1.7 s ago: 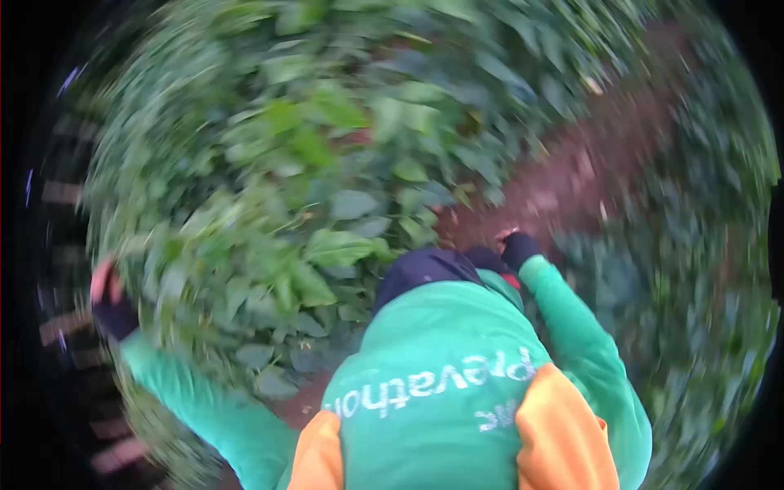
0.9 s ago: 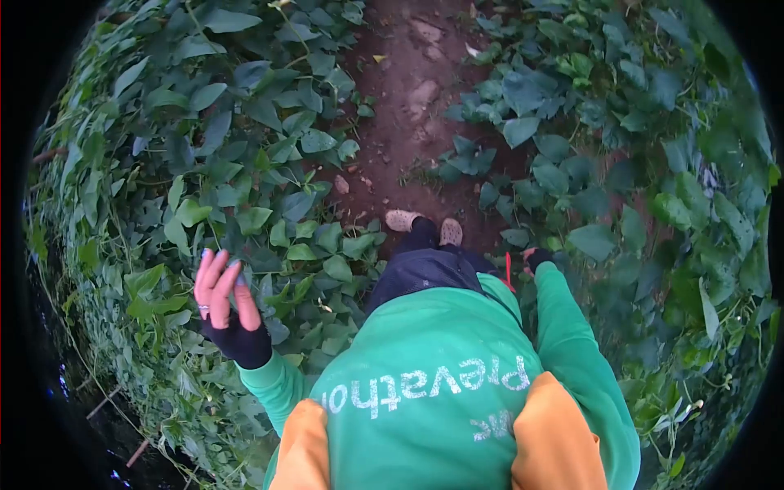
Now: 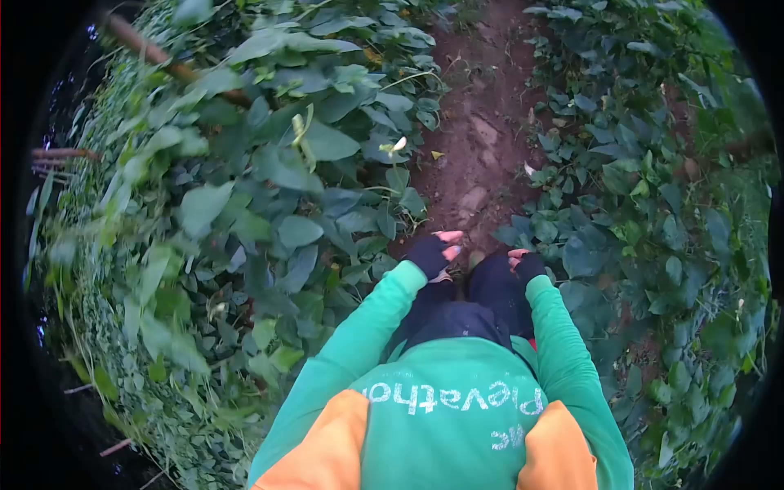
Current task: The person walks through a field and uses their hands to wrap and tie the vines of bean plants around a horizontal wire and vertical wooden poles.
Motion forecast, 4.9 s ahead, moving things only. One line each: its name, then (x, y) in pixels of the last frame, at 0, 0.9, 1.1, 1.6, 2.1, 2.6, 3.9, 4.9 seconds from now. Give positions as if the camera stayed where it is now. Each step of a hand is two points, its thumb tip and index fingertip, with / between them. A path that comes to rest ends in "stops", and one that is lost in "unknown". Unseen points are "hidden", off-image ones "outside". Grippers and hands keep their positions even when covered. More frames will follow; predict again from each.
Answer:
leafy bean vine shoot: hidden hidden hidden hidden hidden (504, 165) (280, 367) (177, 331)
left hand: (455, 249)/(458, 233) (426, 173)/(420, 164) (428, 165)/(424, 164) (411, 167)/(407, 167) (447, 157)/(444, 158) (522, 176)/(522, 176) (291, 359)/(291, 341) (205, 350)/(203, 326)
right hand: (508, 261)/(507, 254) (527, 224)/(532, 216) (528, 216)/(531, 207) (529, 209)/(533, 200) (523, 202)/(527, 193) (518, 201)/(523, 204) (346, 332)/(323, 333) (208, 373)/(195, 385)

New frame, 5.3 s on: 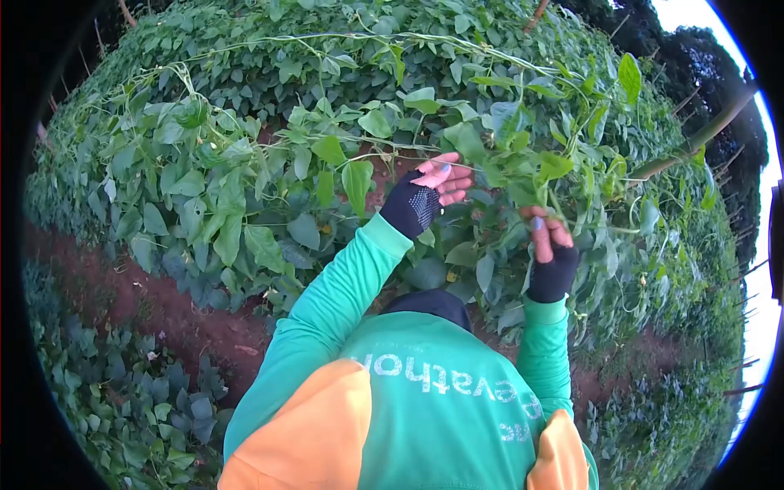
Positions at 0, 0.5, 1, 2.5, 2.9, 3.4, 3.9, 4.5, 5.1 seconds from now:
leafy bean vine shoot: (514, 174) (464, 140) (450, 135) (429, 128) (425, 144) (397, 147) (389, 139) (365, 128) (366, 138)
left hand: (442, 167)/(456, 160) (433, 161)/(436, 128) (433, 146)/(445, 137) (419, 140)/(433, 126) (424, 176)/(427, 149) (396, 186)/(413, 164) (359, 178)/(370, 177) (360, 141)/(371, 128) (357, 150)/(364, 129)
right hand: (537, 222)/(532, 212) (488, 136)/(483, 129) (495, 127)/(489, 125) (456, 147)/(462, 146) (451, 158)/(452, 158) (422, 177)/(419, 165) (400, 120)/(398, 123) (371, 119)/(373, 112) (361, 121)/(367, 121)

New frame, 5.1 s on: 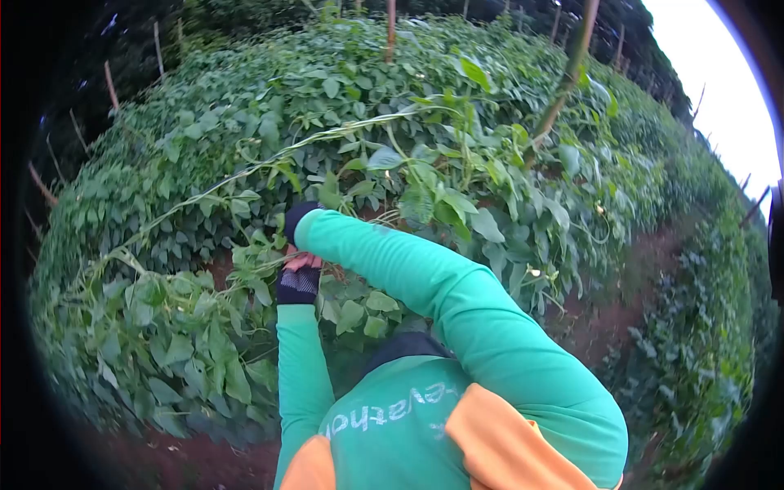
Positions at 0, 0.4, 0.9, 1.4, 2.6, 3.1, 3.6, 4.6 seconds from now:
leafy bean vine shoot: (301, 245) (316, 253) (424, 224) stops
long bean vine with blossoms: hidden (593, 230) (593, 230) (590, 233) (543, 138) (548, 140) (536, 118) (546, 135)
left hand: (300, 260)/(296, 237) (288, 286)/(274, 266) (289, 279)/(275, 256) (473, 288)/(470, 269) (528, 228)/(541, 219) (538, 146)/(540, 133) (517, 114)/(517, 109) (533, 125)/(528, 122)
right hand: (290, 234)/(294, 231) (330, 279)/(323, 269) (551, 326)/(547, 320) (601, 240)/(593, 238) (553, 138)/(551, 133) (574, 143)/(571, 139) (542, 116)/(535, 120) (584, 148)/(587, 136)

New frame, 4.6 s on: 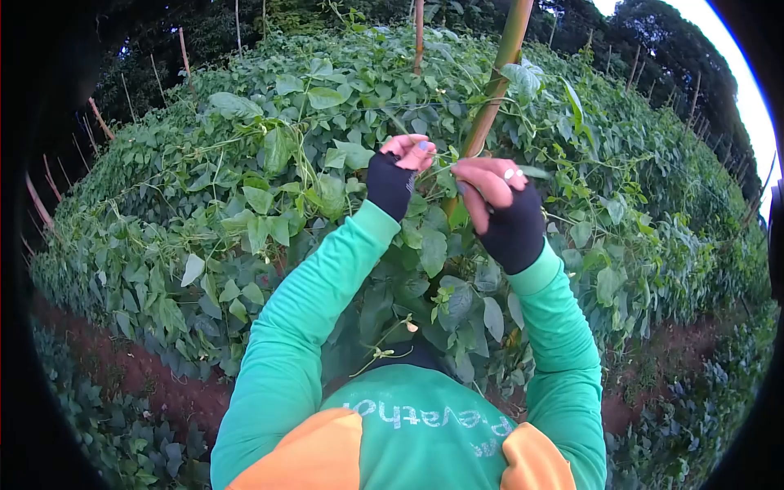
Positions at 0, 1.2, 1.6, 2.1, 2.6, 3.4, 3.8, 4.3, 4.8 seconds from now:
long bean vine with blossoms: (451, 162) (477, 119) (492, 120) (526, 95) (527, 100) (377, 34) (355, 108) (478, 189) (513, 191)
left hand: (422, 145)/(424, 142) (457, 122)/(461, 113) (466, 118)/(473, 112) (451, 101)/(459, 96) (447, 111)/(445, 102) (381, 158)/(378, 136) (358, 136)/(364, 126) (483, 199)/(490, 169) (472, 233)/(488, 221)
right hand: (473, 182)/(467, 161) (489, 117)/(483, 115) (499, 119)/(491, 107) (559, 99)/(545, 87) (552, 112)/(537, 109) (365, 60)/(359, 53) (344, 81)/(342, 74) (460, 213)/(464, 185) (536, 201)/(532, 187)

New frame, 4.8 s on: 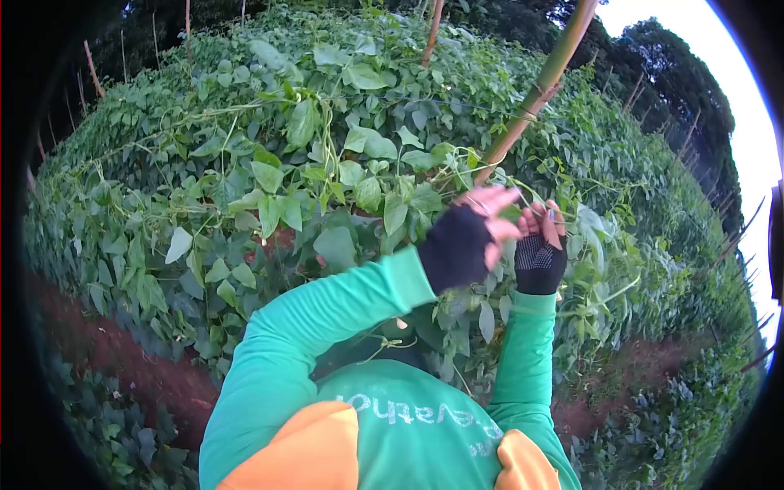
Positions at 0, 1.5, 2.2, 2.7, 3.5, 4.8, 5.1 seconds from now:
long bean vine with blossoms: (545, 206) (568, 221) (583, 190) (578, 180) (541, 145) (448, 82) (409, 122)
left hand: (498, 239)/(517, 230) (542, 174)/(547, 165) (492, 132)/(496, 108) (502, 159)/(530, 148) (503, 137)/(512, 132) (367, 57)/(369, 51) (335, 133)/(356, 120)
right hand: (552, 215)/(549, 201) (545, 195)/(552, 180) (557, 181)/(557, 173) (558, 171)/(558, 159) (544, 139)/(539, 135) (518, 111)/(499, 107) (531, 126)/(520, 120)

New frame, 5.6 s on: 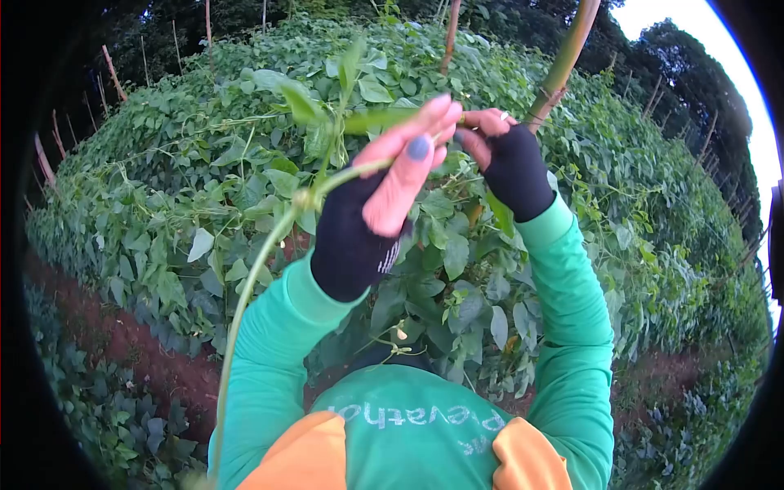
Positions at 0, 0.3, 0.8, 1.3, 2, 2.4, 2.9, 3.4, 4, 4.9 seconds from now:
long bean vine with blossoms: (380, 162) (553, 59) (421, 93) (414, 122) (388, 95) (362, 96) (331, 109) (287, 118) (292, 146) (286, 147)
left hand: (424, 134)/(435, 99) (417, 127)/(409, 72) (403, 122)/(409, 78) (406, 151)/(404, 147) (195, 72)/(219, 53) (310, 160)/(315, 132) (298, 156)/(303, 143) (222, 160)/(241, 133) (256, 214)/(268, 200) (249, 238)/(263, 219)
right hand: (464, 135)/(465, 121) (509, 70)/(500, 72) (437, 113)/(442, 114) (432, 111)/(424, 108) (370, 47)/(372, 50) (396, 67)/(396, 68) (368, 103)/(364, 105) (360, 111)/(367, 110) (313, 162)/(306, 128) (321, 162)/(325, 124)

